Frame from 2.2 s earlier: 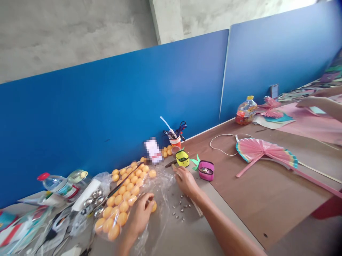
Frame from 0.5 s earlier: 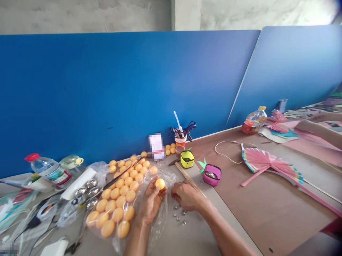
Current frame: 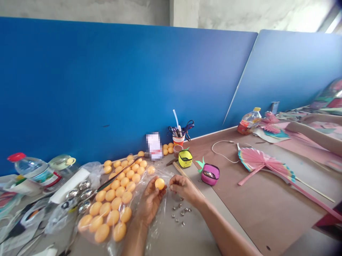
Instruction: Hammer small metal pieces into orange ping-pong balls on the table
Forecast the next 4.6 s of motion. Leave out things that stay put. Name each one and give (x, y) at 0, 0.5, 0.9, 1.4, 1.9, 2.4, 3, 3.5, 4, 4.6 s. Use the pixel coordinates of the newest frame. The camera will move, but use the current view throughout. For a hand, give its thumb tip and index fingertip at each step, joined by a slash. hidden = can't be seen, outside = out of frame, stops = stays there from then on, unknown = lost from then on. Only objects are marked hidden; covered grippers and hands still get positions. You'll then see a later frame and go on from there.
orange ping-pong ball: (160, 184) (159, 183) (155, 182) (154, 182) (154, 181) (154, 180) (153, 182) (154, 181) (155, 181) (161, 183)
left hand: (159, 186)/(158, 178) (157, 185)/(157, 176) (155, 185)/(153, 174) (151, 182)/(154, 180) (151, 184)/(149, 174) (153, 183)/(151, 175) (152, 183)/(151, 174) (153, 183)/(152, 171) (154, 183)/(153, 179) (159, 184)/(161, 180)
right hand: (171, 190)/(170, 188) (167, 187)/(170, 187) (166, 187)/(169, 189) (167, 188)/(169, 190) (166, 190)/(168, 193) (165, 191)/(168, 192) (163, 195)/(166, 196) (163, 193)/(166, 194) (164, 193)/(166, 193) (164, 189)/(167, 189)

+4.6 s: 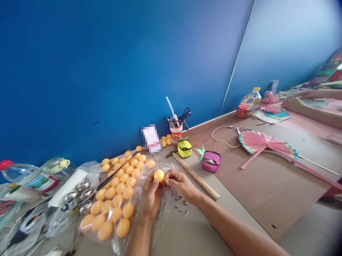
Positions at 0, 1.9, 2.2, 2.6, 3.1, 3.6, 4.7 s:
right hand: (163, 181)/(167, 181) (164, 178)/(169, 181) (166, 176)/(171, 177) (183, 178)/(177, 181) (187, 181)/(183, 183) (169, 176)/(171, 178) (165, 178)/(168, 180)

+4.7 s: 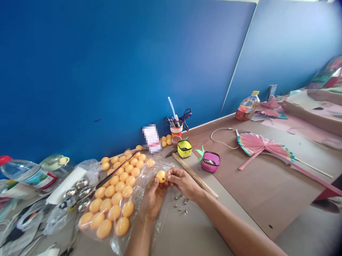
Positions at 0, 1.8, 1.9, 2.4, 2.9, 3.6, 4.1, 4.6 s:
small silver metal stud: (167, 178) (167, 180) (166, 179) (158, 175) hidden hidden hidden hidden
small silver metal stud: hidden hidden hidden hidden hidden (176, 181) (169, 178) (167, 178)
right hand: (165, 177)/(168, 179) (164, 178)/(169, 178) (164, 177)/(169, 178) (181, 179)/(176, 180) (186, 182)/(181, 183) (181, 183)/(178, 185) (168, 178)/(172, 179) (168, 177)/(170, 177)

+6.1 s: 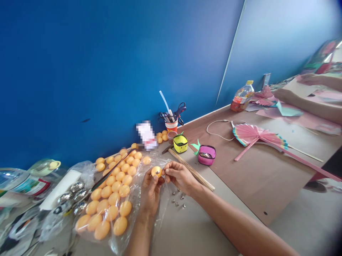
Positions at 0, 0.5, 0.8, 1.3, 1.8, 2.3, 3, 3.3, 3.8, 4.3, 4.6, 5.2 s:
left hand: (158, 175)/(157, 170) (158, 175)/(157, 170) (159, 176)/(158, 170) (159, 175)/(160, 171) (160, 175)/(159, 171) (160, 177)/(158, 171) (154, 174)/(155, 170) (151, 174)/(153, 170) stops
right hand: (164, 171)/(167, 170) (163, 173)/(166, 172) (163, 172)/(166, 174) (162, 174)/(165, 176) (161, 174)/(164, 176) (161, 173)/(166, 175) (172, 175)/(168, 175) (177, 182)/(172, 181) (182, 178)/(177, 177) (176, 176)/(174, 174) (176, 177)/(173, 177) (165, 173)/(167, 173)

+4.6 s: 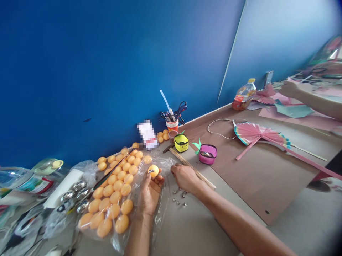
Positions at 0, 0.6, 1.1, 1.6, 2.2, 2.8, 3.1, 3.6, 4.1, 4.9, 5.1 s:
orange ping-pong ball: (153, 171) (154, 171) (157, 171) (159, 172) (159, 173) (159, 173) (160, 173) (152, 171) stops
left hand: (150, 172)/(153, 170) (151, 172)/(154, 170) (156, 173)/(157, 168) (159, 174)/(161, 169) (158, 175)/(158, 168) (159, 175)/(158, 169) (160, 176)/(159, 169) (150, 173)/(148, 165) stops
right hand: (176, 176)/(174, 176) (166, 172)/(168, 173) (164, 173)/(166, 173) (164, 172)/(166, 173) (162, 172)/(165, 175) (162, 172)/(167, 174) (162, 173)/(167, 169) (178, 176)/(175, 178) (187, 176)/(182, 176) (187, 179)/(182, 181) (177, 174)/(174, 175)

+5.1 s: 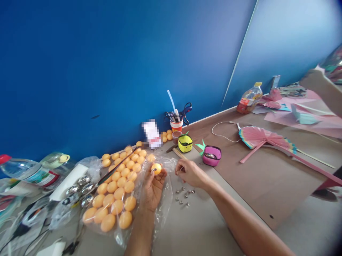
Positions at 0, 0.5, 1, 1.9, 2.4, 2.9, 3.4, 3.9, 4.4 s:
orange ping-pong ball: (156, 169) (159, 170) (161, 171) (163, 171) (164, 171) (163, 171) (162, 171) (159, 170) (159, 169)
small silver metal stud: (176, 172) (170, 172) (168, 173) (168, 173) (168, 174) (169, 174) hidden hidden hidden
small silver metal stud: hidden hidden hidden hidden hidden hidden hidden (180, 187) (176, 179)
left hand: (155, 170)/(154, 164) (158, 171)/(155, 164) (160, 172)/(157, 166) (163, 173)/(160, 167) (165, 173)/(161, 167) unknown
right hand: (180, 174)/(178, 174) (169, 173)/(172, 172) (167, 173)/(170, 171) (166, 173)/(169, 174) (168, 174)/(169, 175) (169, 174)/(171, 173) (175, 173)/(174, 173) (188, 188)/(182, 191) (182, 180)/(178, 183)

